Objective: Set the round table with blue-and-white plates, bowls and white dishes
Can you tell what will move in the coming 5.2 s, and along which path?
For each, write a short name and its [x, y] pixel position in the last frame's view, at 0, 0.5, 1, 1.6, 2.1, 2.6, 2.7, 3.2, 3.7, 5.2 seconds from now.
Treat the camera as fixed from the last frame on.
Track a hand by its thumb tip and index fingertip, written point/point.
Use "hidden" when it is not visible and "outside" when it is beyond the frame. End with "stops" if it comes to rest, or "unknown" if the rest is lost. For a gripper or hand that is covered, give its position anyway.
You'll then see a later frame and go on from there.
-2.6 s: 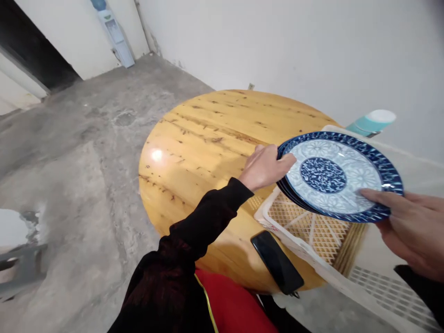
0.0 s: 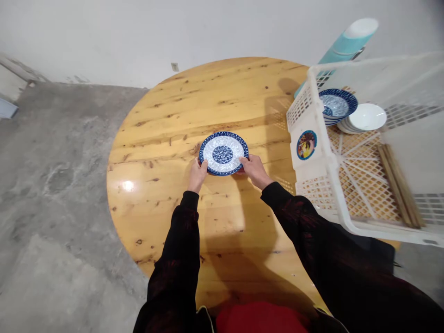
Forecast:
blue-and-white patterned plate: [223, 153] [224, 152] [224, 152] [224, 152] [224, 152] [224, 152] [224, 152] [223, 151] [227, 147] [221, 241]
right hand: [237, 159]/[238, 161] [238, 154]/[238, 162] [246, 175]/[246, 174] [277, 323]/[267, 307] outside [274, 214]/[267, 204] [262, 185]/[257, 177] [248, 158]/[242, 156] unknown

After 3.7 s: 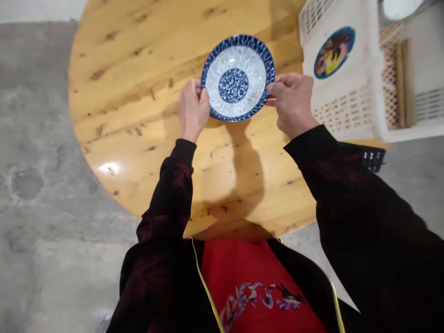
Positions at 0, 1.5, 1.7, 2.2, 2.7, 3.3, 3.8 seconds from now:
blue-and-white patterned plate: [237, 80] [239, 190] [237, 190] [238, 191] [238, 192] [230, 193] [229, 191]
left hand: [199, 91]/[203, 96] [208, 192]/[211, 190] [209, 192]/[211, 189] [210, 192]/[212, 189] [209, 193]/[212, 191] [203, 194]/[206, 192] [203, 195]/[206, 194]

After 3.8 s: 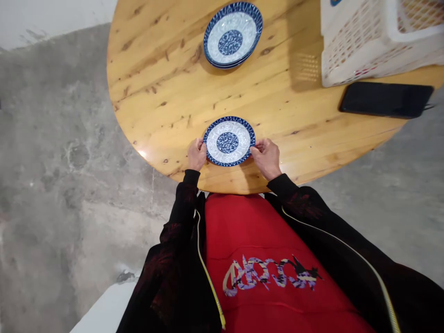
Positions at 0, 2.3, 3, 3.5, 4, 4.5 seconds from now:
blue-and-white patterned plate: [232, 36] [212, 59] [176, 198] [117, 187] [122, 144] [131, 114]
left hand: [204, 145]/[206, 144] [187, 74]/[185, 84] [162, 199]/[162, 203] [114, 186]/[113, 190] [116, 143]/[115, 147] [125, 110]/[122, 114]

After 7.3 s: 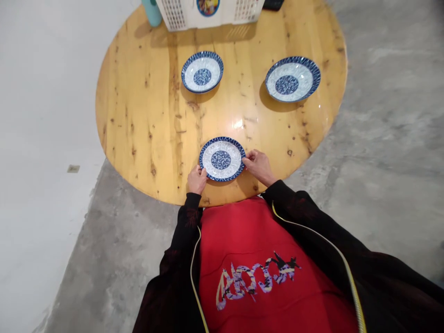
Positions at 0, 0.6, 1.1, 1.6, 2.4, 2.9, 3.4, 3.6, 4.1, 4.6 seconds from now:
blue-and-white patterned plate: [202, 72] [202, 72] [202, 72] [202, 72] [200, 80] [204, 75] [208, 117] [196, 156] [151, 214] [140, 178]
left hand: [204, 169]/[201, 175] [204, 168]/[202, 174] [205, 168]/[203, 174] [179, 150]/[182, 156] [185, 91]/[185, 91] [188, 89]/[187, 84] [186, 132]/[185, 129] [174, 166]/[175, 162] [135, 215]/[142, 212] [124, 180]/[131, 179]
right hand: [244, 160]/[246, 160] [243, 159]/[245, 160] [244, 159]/[246, 160] [242, 133]/[241, 138] [220, 80]/[220, 83] unknown

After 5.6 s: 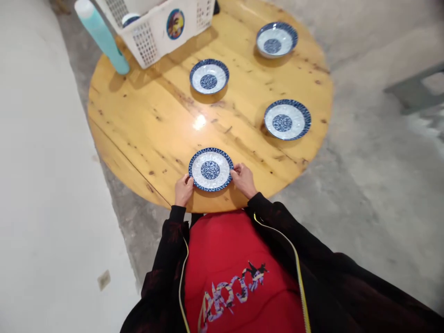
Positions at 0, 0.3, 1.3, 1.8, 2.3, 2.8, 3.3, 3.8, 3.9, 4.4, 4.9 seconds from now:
left hand: [192, 178]/[195, 179] [191, 176]/[192, 181] [183, 172]/[183, 177] [184, 173]/[183, 178] [184, 173]/[183, 179] [178, 174]/[180, 180] [133, 214]/[137, 213] [137, 242]/[141, 240] [129, 234]/[133, 231] [88, 212]/[93, 209] [106, 132]/[114, 133]

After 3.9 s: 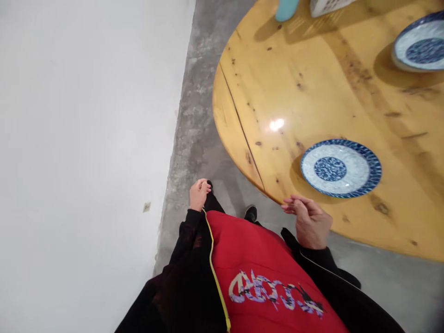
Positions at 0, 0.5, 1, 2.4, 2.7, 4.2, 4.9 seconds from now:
blue-and-white patterned plate: [422, 45] [422, 45] [422, 45] [407, 52] [326, 82] [259, 81] [260, 80]
left hand: [206, 183]/[209, 183] [182, 146]/[186, 146] [251, 70]/[253, 76] unknown
right hand: [296, 201]/[292, 199] [232, 160]/[234, 162] [334, 87]/[331, 93] [416, 74]/[418, 69] [331, 99]/[335, 102] [254, 101]/[254, 100] [255, 98]/[256, 96]

